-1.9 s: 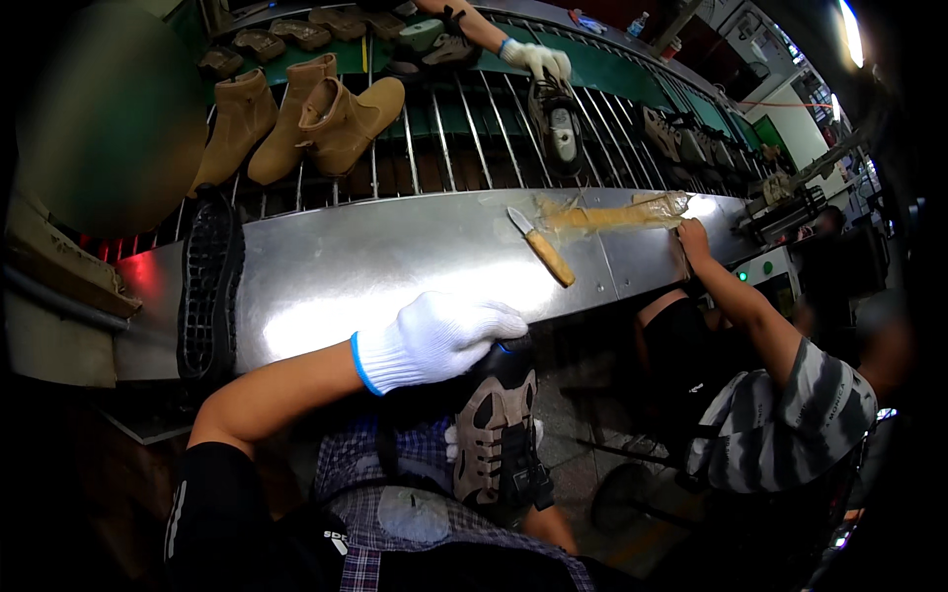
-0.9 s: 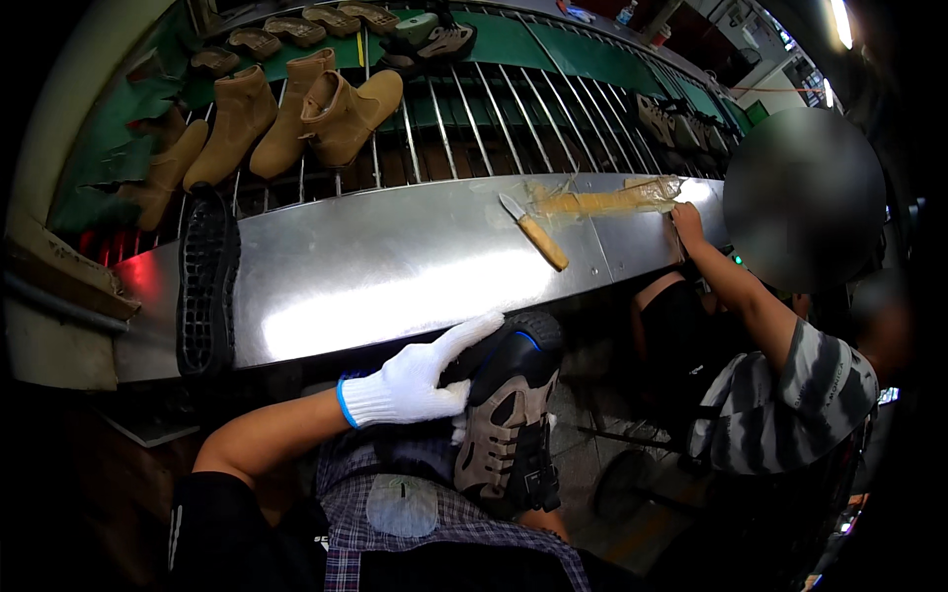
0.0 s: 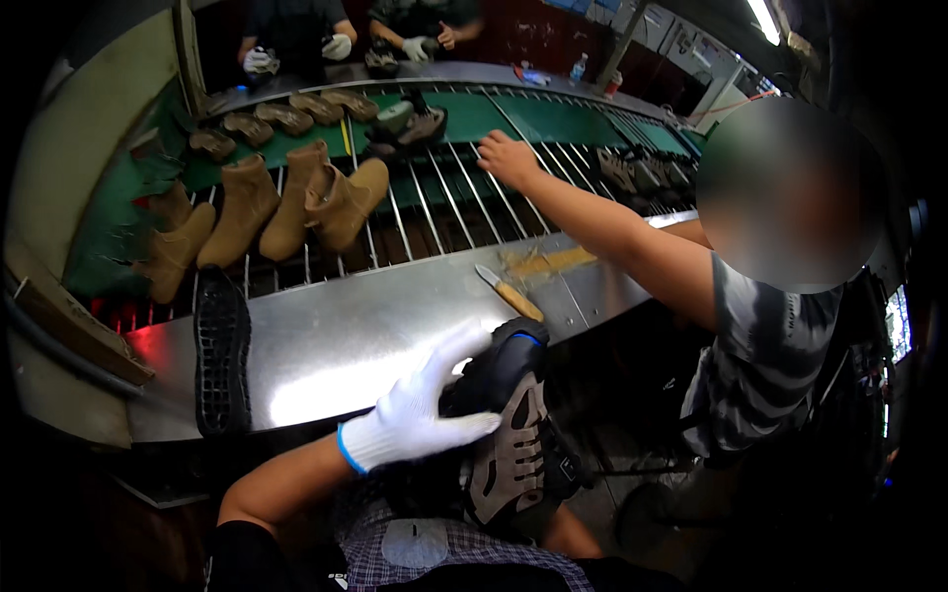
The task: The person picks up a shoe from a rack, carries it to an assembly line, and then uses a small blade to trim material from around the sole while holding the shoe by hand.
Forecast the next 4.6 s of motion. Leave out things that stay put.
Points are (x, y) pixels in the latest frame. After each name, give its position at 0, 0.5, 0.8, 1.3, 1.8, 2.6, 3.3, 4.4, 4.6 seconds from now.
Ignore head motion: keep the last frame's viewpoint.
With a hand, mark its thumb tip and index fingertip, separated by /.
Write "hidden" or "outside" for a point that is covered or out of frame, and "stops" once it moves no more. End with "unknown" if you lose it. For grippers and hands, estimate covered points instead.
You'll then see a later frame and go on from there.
brown and black hiking shoe: (511, 432) (476, 452) (415, 451) (395, 482) (391, 475) (399, 481) (403, 474) (392, 450) (388, 455)
black rubber sole: (481, 363) (456, 350) (438, 368) (404, 409) (445, 465) (453, 486) (468, 484) (471, 469) (452, 508)
left hand: (489, 426)/(481, 331) (455, 424)/(475, 369) (389, 393)/(384, 315) (372, 435)/(375, 378) (368, 426)/(378, 376) (396, 372)/(380, 389) (335, 354)/(345, 331) (384, 447)/(383, 396) (396, 398)/(401, 401)
right hand: (530, 433)/(469, 449) (493, 426)/(437, 448) (448, 457)/(447, 422) (431, 447)/(423, 403) (389, 383)/(382, 351) (419, 426)/(412, 387) (366, 431)/(367, 341) (496, 469)/(496, 470) (459, 523)/(454, 482)

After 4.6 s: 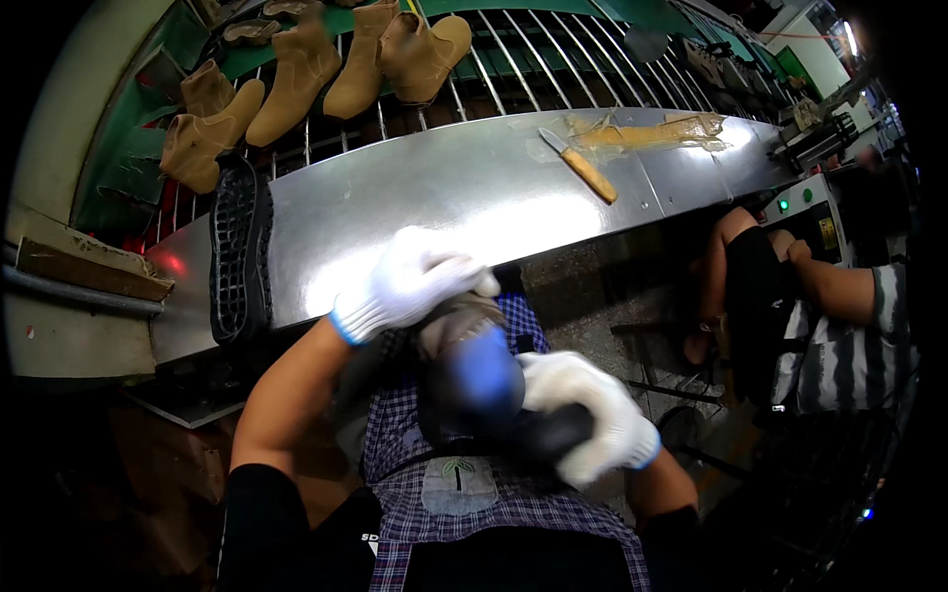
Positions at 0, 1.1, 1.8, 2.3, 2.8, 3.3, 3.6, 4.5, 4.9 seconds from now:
brown and black hiking shoe: (462, 352) (535, 325) (527, 330) (431, 396) (441, 367) (450, 206) (456, 230) (468, 225) (409, 124)
black rubber sole: (541, 429) (562, 384) (559, 378) (441, 468) (503, 464) (447, 170) (459, 184) (467, 175) (366, 70)
wooden-handled knife: (579, 166) (579, 166) (579, 166) (579, 166) (579, 166) (567, 167) (606, 174) (572, 250) (547, 201)
left hand: (478, 272)/(483, 278) (544, 398)/(495, 346) (488, 377)/(447, 287) (418, 302)/(436, 338) (233, 329)/(343, 364) (504, 278)/(510, 228) (409, 241)/(402, 131) (425, 269)/(403, 175) (333, 121)/(298, 51)
right hand: (547, 451)/(548, 393) (566, 411)/(573, 306) (556, 418)/(559, 298) (461, 488)/(421, 370) (513, 508)/(499, 367) (557, 166)/(559, 139) (609, 168)/(615, 162) (532, 237)/(538, 242) (475, 174)/(488, 108)

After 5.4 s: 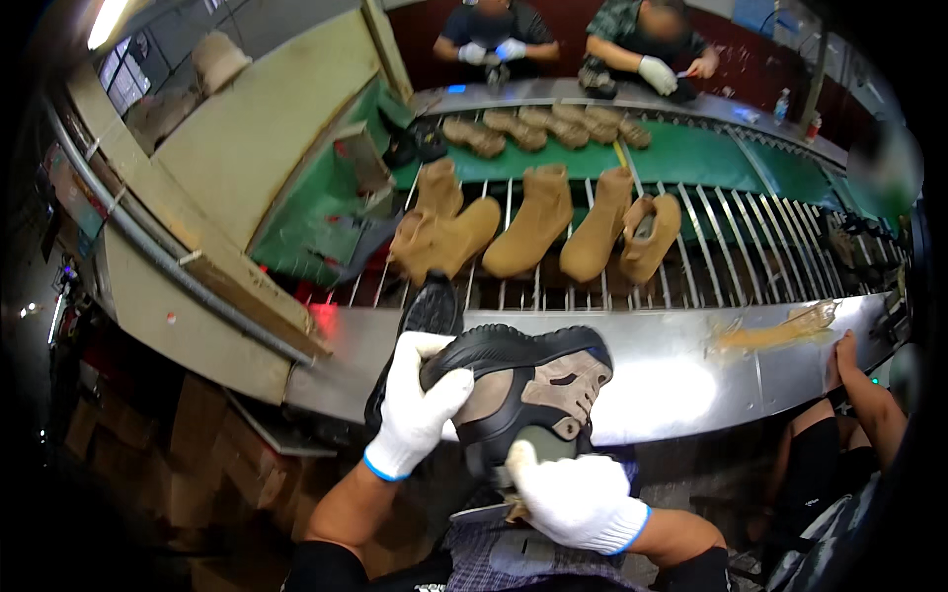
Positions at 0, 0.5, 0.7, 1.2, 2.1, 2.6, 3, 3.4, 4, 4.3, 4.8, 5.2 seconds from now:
brown and black hiking shoe: (526, 397) (585, 398) (584, 385) (568, 399) hidden hidden hidden (757, 229) (757, 229) (757, 229) (757, 229) hidden
brown and black hiking shoe: (597, 78) (597, 78) (597, 78) (597, 78) (597, 78) (597, 78) (601, 67) (633, 61) (664, 404) (668, 413) (587, 475) (583, 470)
black rubber sole: (419, 329) (419, 329) (419, 329) (419, 329) (436, 325) (430, 336) (425, 345) (421, 352) (421, 352) (421, 352) (420, 364) (437, 398)
black rubber sole: (511, 348) (591, 347) (607, 339) (565, 364) hidden hidden hidden (752, 237) (752, 237) (752, 237) (752, 237) hidden
wooden-handled knife: (511, 512) (631, 395) (657, 388) (716, 367) (695, 348) stops
left hand: (467, 382)/(449, 349) (545, 422)/(528, 360) (572, 405)/(559, 332) (499, 435)/(464, 405) (428, 341)/(402, 305) (438, 370)/(406, 353) (433, 363)/(404, 348) (570, 271)/(555, 267) (625, 454)/(601, 359) (586, 539)/(553, 423) (468, 314)/(447, 268) (466, 349)/(451, 336)
right hand: (524, 489)/(514, 447) (609, 414)/(632, 399) (584, 405)/(599, 400) (651, 371)/(648, 322) (649, 144)/(653, 116) (587, 106)/(605, 86) (592, 76)/(586, 62) (645, 42)/(619, 26) (663, 404)/(728, 337) (703, 417)/(695, 391) (619, 472)/(584, 461) (600, 474)/(559, 465)

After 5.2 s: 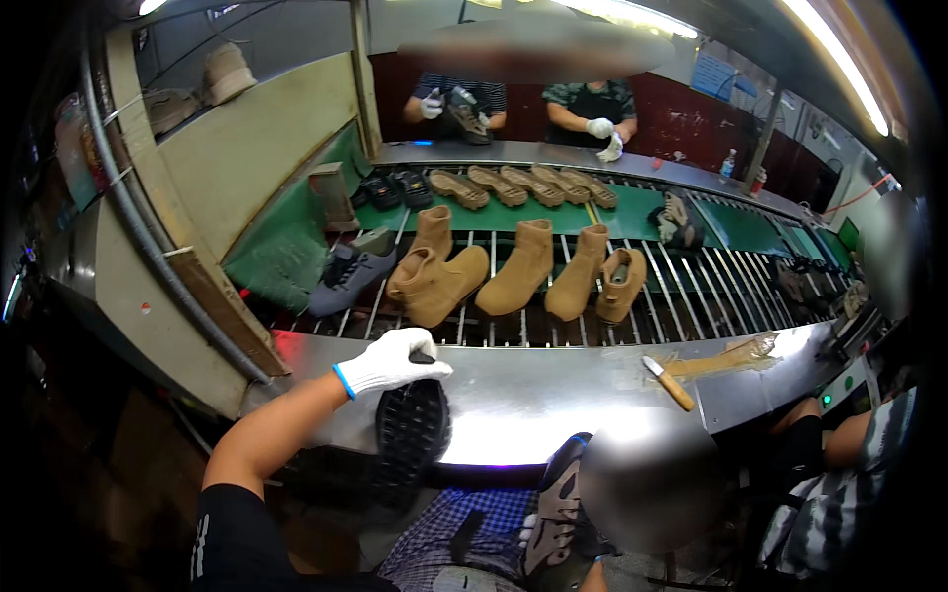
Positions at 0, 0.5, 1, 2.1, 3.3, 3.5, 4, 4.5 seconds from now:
brown and black hiking shoe: (560, 511) (549, 532) (539, 534) (534, 539) (514, 539) (519, 541) (582, 547) (568, 551)
black rubber sole: (410, 429) (492, 488) (522, 467) (521, 471) (508, 484) (516, 474) (556, 503) (547, 499)
left hand: (447, 375)/(431, 364) (518, 453)/(518, 447) (574, 445)/(566, 454) (566, 461)/(561, 464) (493, 472)/(501, 463) (542, 470)/(542, 458) (579, 471)/(612, 456) (579, 460)/(604, 454)
right hand: (583, 508)/(536, 504) (545, 531)/(514, 535) (564, 539)/(527, 526) (565, 530)/(520, 522) (531, 559)/(489, 528) (553, 552)/(511, 529) (609, 564)/(555, 551) (597, 559)/(536, 559)

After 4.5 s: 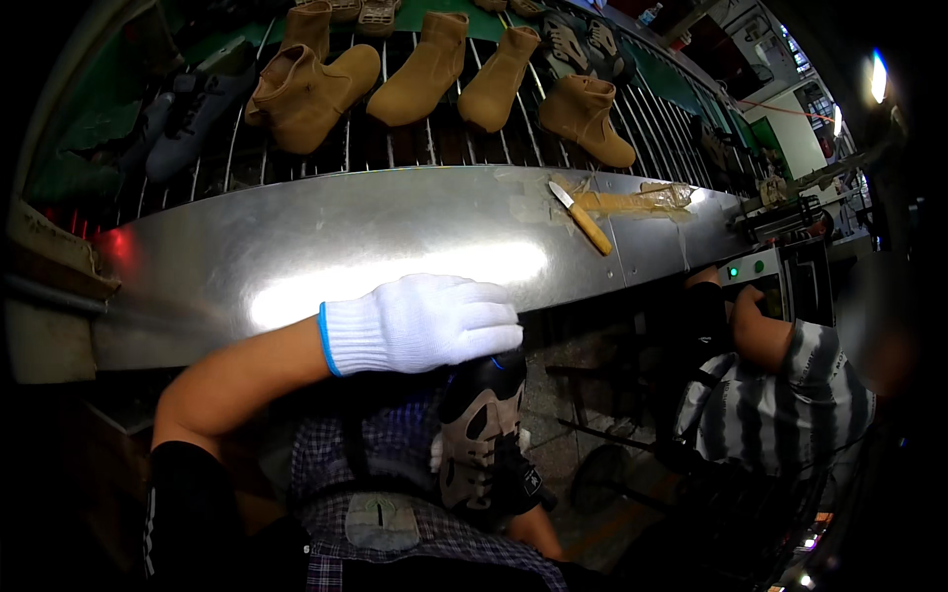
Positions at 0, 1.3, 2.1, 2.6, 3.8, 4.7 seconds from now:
brown and black hiking shoe: (484, 434) (488, 439) (498, 439) (467, 440) (340, 410) (345, 432)
black rubber sole: (452, 382) (471, 375) (496, 381) (406, 413) (386, 387) (411, 417)
left hand: (486, 336)/(519, 331) (438, 420)/(468, 345) (449, 457)/(470, 377) (437, 438)/(493, 336) (333, 381)/(352, 308) (369, 309)/(352, 314)
right hand: (513, 425)/(450, 430) (508, 436)/(450, 427) (463, 455)/(435, 426) (437, 444)/(416, 418) (345, 324)/(336, 286) (388, 328)/(371, 314)

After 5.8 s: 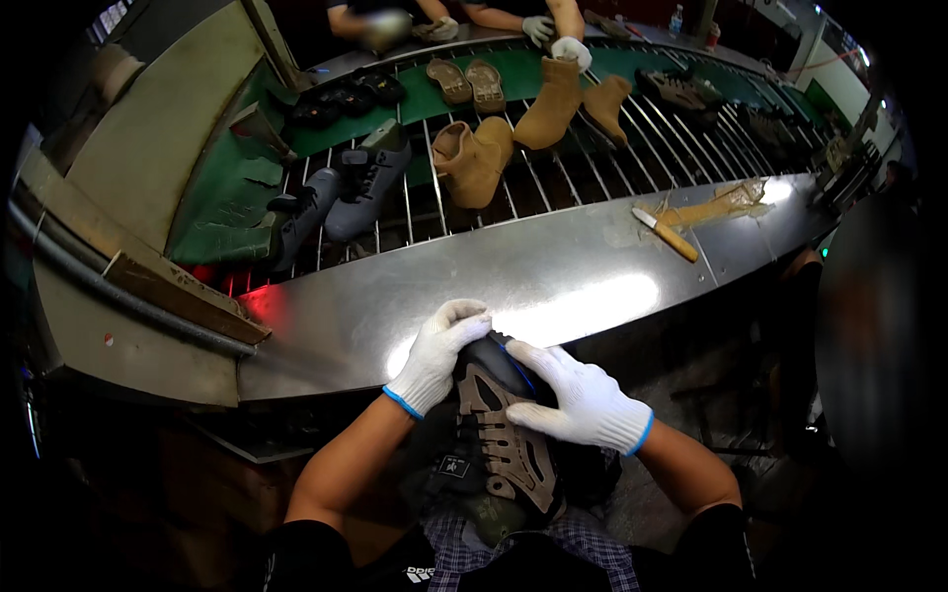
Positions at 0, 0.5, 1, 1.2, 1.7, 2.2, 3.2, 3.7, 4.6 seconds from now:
brown and black hiking shoe: (496, 437) (496, 432) (493, 402) (520, 426) (496, 431) (544, 413) (536, 400) (536, 410) (471, 465)
black rubber sole: (555, 437) (493, 334) (542, 376) (556, 415) (587, 459) (555, 462) (555, 449) (554, 452) (475, 510)
left hand: (476, 317)/(481, 311) (425, 300)/(455, 281) (476, 416)/(455, 329) (519, 452)/(521, 357) (497, 439)/(488, 370) (538, 447)/(525, 395) (558, 474)/(530, 427) (559, 489)/(528, 442) (482, 391)/(498, 420)
right hand: (511, 415)/(518, 345) (478, 401)/(492, 285) (609, 392)/(559, 364) (604, 386)/(552, 362) (635, 456)/(626, 462) (542, 498)/(561, 433) (566, 496)/(571, 417) (564, 490)/(571, 424) (480, 540)/(485, 446)

